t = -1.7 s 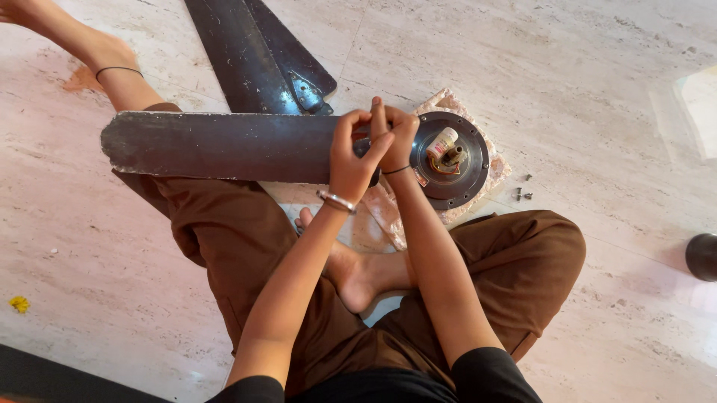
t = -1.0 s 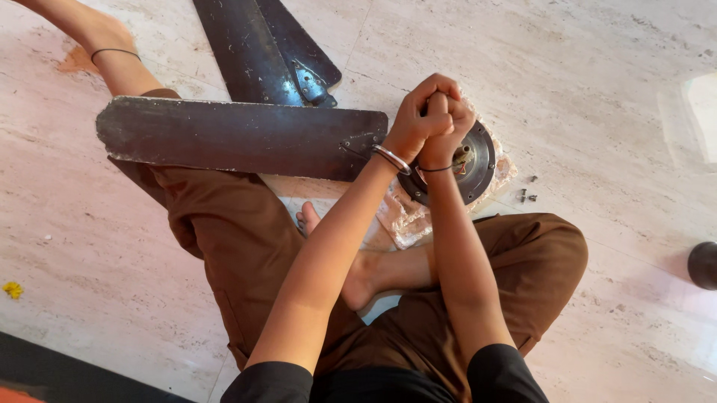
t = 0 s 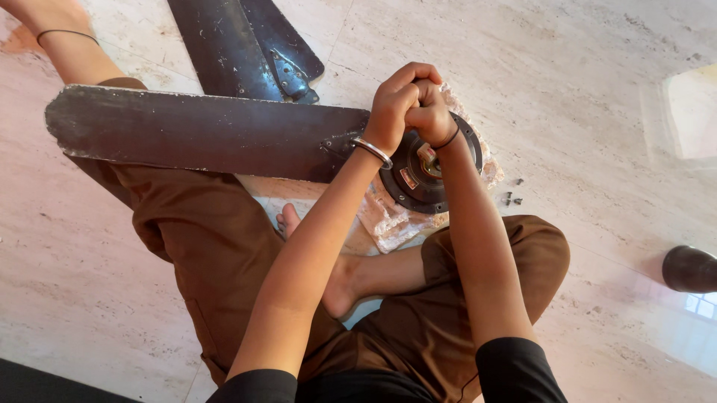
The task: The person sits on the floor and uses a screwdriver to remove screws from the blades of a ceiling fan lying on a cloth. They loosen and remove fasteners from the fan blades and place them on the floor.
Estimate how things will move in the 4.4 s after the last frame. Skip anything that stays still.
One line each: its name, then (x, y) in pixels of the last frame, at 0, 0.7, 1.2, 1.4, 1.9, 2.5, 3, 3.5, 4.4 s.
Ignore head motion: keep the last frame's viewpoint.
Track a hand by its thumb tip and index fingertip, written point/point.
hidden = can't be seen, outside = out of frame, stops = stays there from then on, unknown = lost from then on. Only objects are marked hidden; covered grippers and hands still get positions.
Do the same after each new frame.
dark-handled screwdriver: hidden (418, 127) hidden hidden hidden hidden hidden hidden (380, 138)
left hand: (412, 93)/(435, 84) (408, 115)/(432, 117) (425, 133)/(438, 141) (437, 132)/(434, 141) (435, 140)/(446, 149) (436, 104)/(446, 113) (420, 111)/(435, 116) (395, 171)/(404, 152) (380, 126)/(384, 112)
right hand: (409, 118)/(413, 117) (403, 120)/(401, 128) (423, 128)/(412, 133) (430, 131)/(418, 137) (434, 136)/(421, 139) (430, 112)/(426, 127) (416, 120)/(411, 132) (388, 172)/(395, 161) (462, 176)/(473, 169)

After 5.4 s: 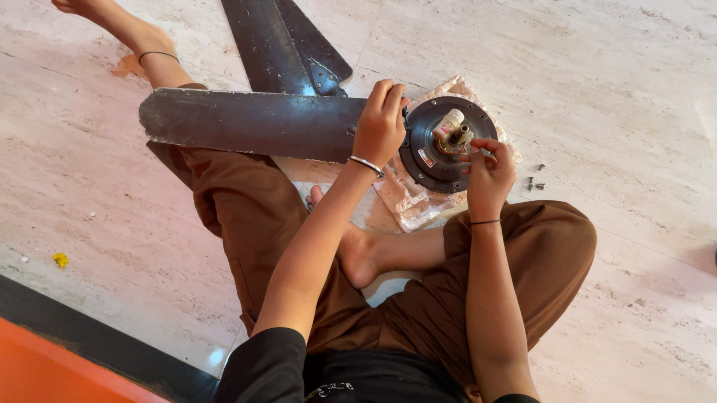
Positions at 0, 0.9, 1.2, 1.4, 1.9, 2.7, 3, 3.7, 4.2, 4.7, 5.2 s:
dark-handled screwdriver: (404, 115) hidden hidden hidden hidden hidden hidden hidden (417, 107) (420, 97) (425, 97)
left hand: (401, 102)/(403, 89) (416, 118)/(412, 121) (416, 110)/(411, 118) (422, 105)/(420, 111) (413, 96)/(416, 100) (414, 100)/(412, 107) (426, 104)/(409, 82) (409, 101)/(414, 74) (418, 105)/(426, 78) (424, 102)/(429, 76) (428, 106)/(423, 93)
right hand: (476, 147)/(474, 144) (474, 150)/(474, 146) (470, 149)/(468, 146) (468, 148)/(467, 144) (471, 149)/(467, 146) (464, 150)/(460, 145) stops

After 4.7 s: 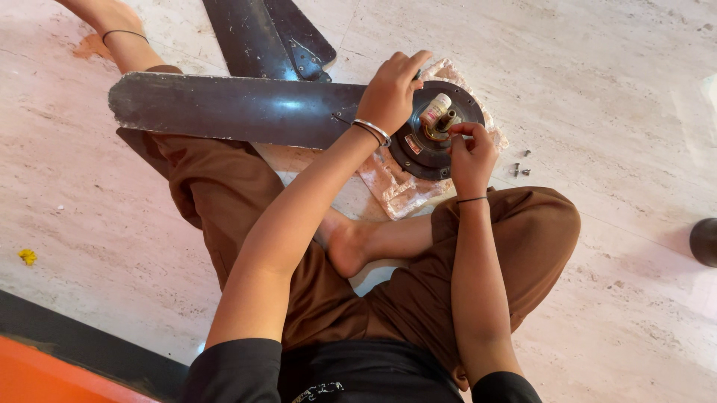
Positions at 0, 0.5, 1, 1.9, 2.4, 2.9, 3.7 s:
left hand: (420, 82)/(425, 54) (424, 86)/(419, 73) (414, 86)/(420, 59) (402, 90)/(421, 77) (401, 91)/(412, 56) (423, 86)/(407, 79) (410, 86)/(405, 73)
right hand: (458, 134)/(455, 129) (457, 134)/(453, 129) (457, 133)/(453, 128) (457, 133)/(454, 128) (466, 130)/(462, 126) (474, 125)/(472, 120) (494, 129)/(493, 123)

